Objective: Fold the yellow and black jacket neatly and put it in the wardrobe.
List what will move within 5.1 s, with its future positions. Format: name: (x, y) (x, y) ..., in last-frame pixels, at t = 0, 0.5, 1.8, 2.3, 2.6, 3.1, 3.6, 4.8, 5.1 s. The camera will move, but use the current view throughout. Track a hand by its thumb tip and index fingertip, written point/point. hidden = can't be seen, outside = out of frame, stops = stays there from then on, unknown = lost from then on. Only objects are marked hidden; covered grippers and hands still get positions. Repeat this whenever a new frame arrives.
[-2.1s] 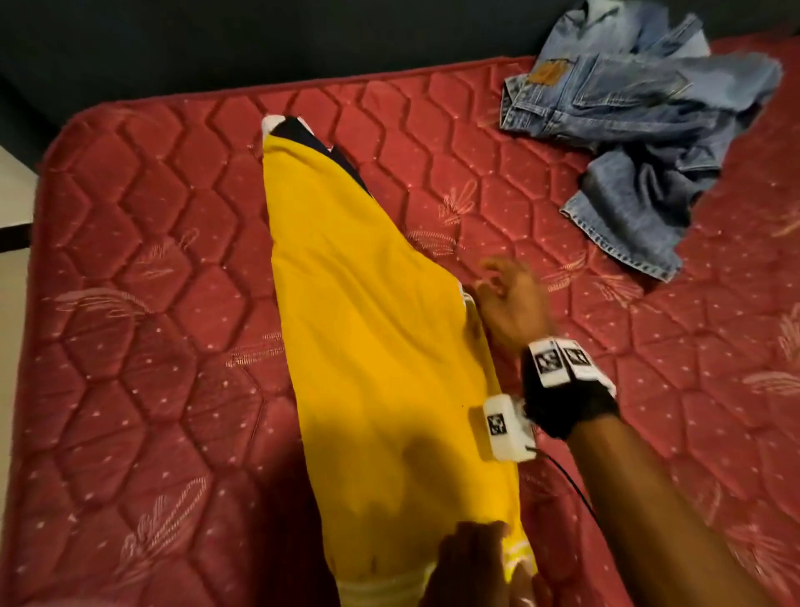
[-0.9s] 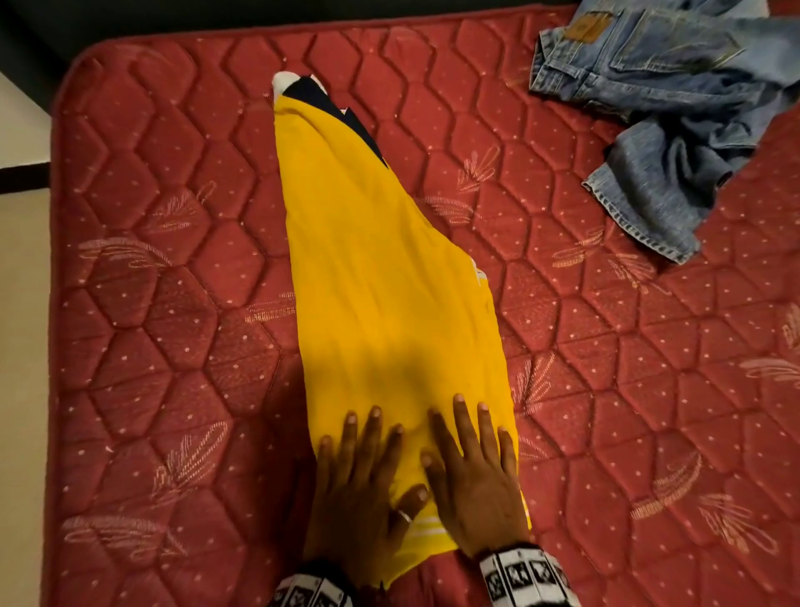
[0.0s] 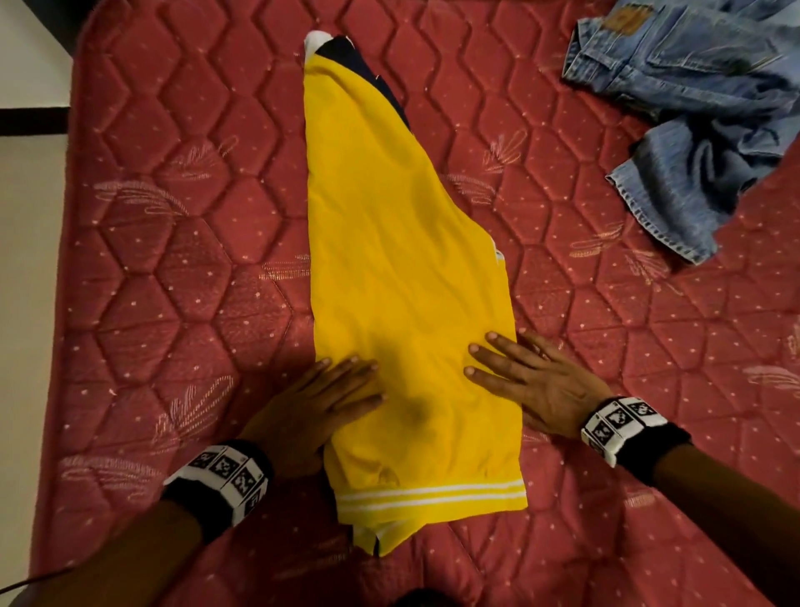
yellow and black jacket: (406, 300) (389, 243) (378, 297) (379, 311) (379, 311) (365, 313) (352, 280) (347, 287) (356, 281)
left hand: (337, 447)/(383, 391) (333, 308)/(339, 303) (368, 376)/(373, 328) (248, 399)/(294, 344) (279, 371)/(329, 342) (254, 363)/(252, 302) (254, 265)/(250, 274) (245, 185)/(237, 216) (238, 167)/(238, 167)
right hand: (521, 411)/(469, 366) (491, 297)/(474, 291) (379, 348)/(389, 307) (504, 407)/(467, 342) (502, 410)/(453, 360) (530, 308)/(526, 294) (427, 254)/(429, 274) (449, 211)/(467, 218) (430, 199)/(458, 195)

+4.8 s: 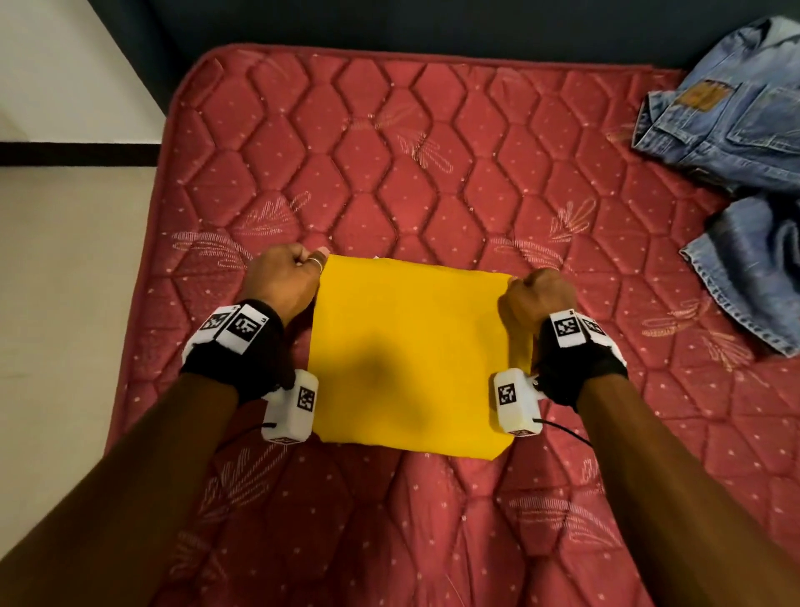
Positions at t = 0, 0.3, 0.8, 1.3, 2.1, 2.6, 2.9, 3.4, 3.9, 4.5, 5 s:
yellow and black jacket: (410, 355) (420, 351) (420, 351) (420, 351) (426, 350) (438, 393) (445, 394) (406, 420) hidden hidden hidden
left hand: (320, 249)/(309, 278) (326, 241)/(322, 238) (382, 295)/(367, 254) (386, 283)/(369, 252) (377, 369)/(329, 326) (456, 593)/(445, 594) (382, 377)/(349, 376) (344, 401)/(333, 353) unknown
right hand: (517, 282)/(533, 288) (509, 277)/(534, 271) (511, 317)/(536, 296) (517, 308)/(532, 284) (468, 389)/(500, 353) (512, 460)/(508, 467) (504, 436)/(499, 437) (461, 471)/(491, 416) unknown

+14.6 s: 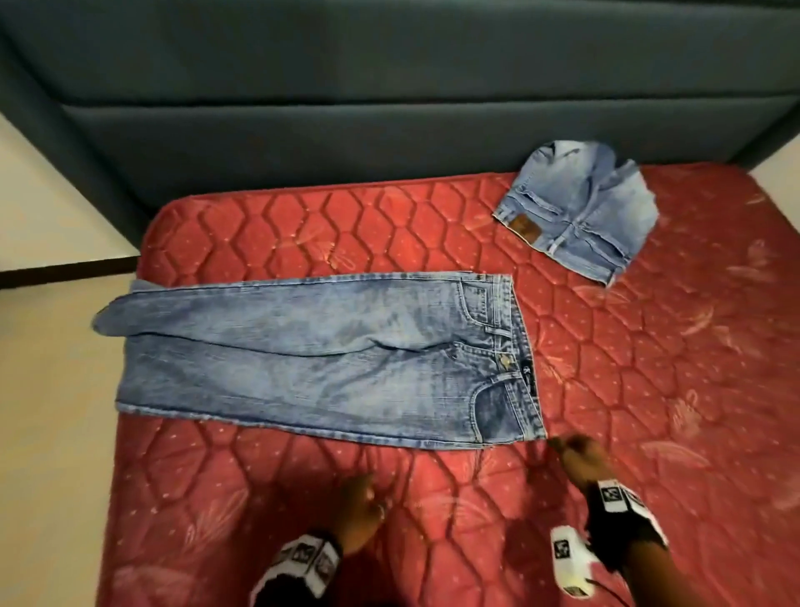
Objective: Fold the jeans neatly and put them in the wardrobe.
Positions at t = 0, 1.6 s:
left hand: (393, 498)/(382, 484) (291, 428)/(317, 426)
right hand: (561, 449)/(562, 450) (604, 461)/(610, 471)

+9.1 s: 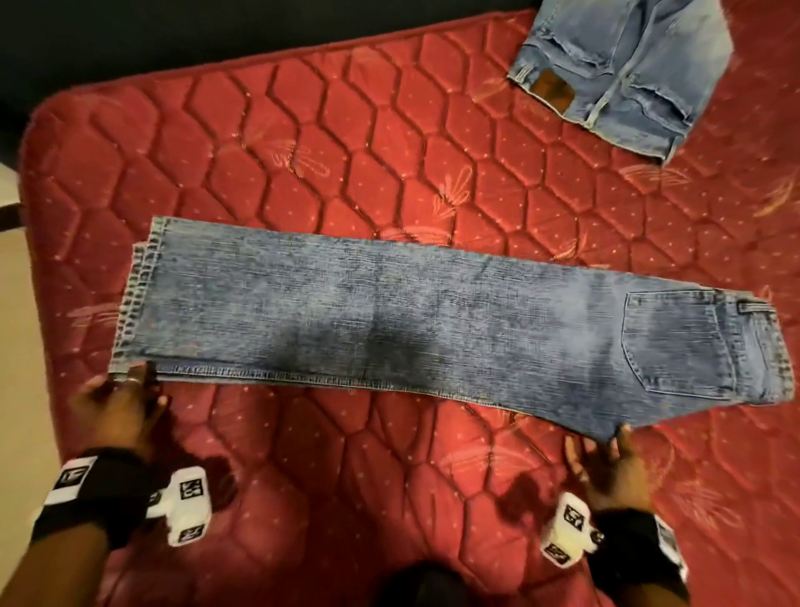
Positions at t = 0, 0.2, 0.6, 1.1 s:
long blue jeans: (456, 325) (457, 325) (435, 319) (417, 326)
left hand: (143, 369)/(139, 366) (138, 342)/(145, 368) (137, 336)/(132, 331) (114, 362)/(120, 357)

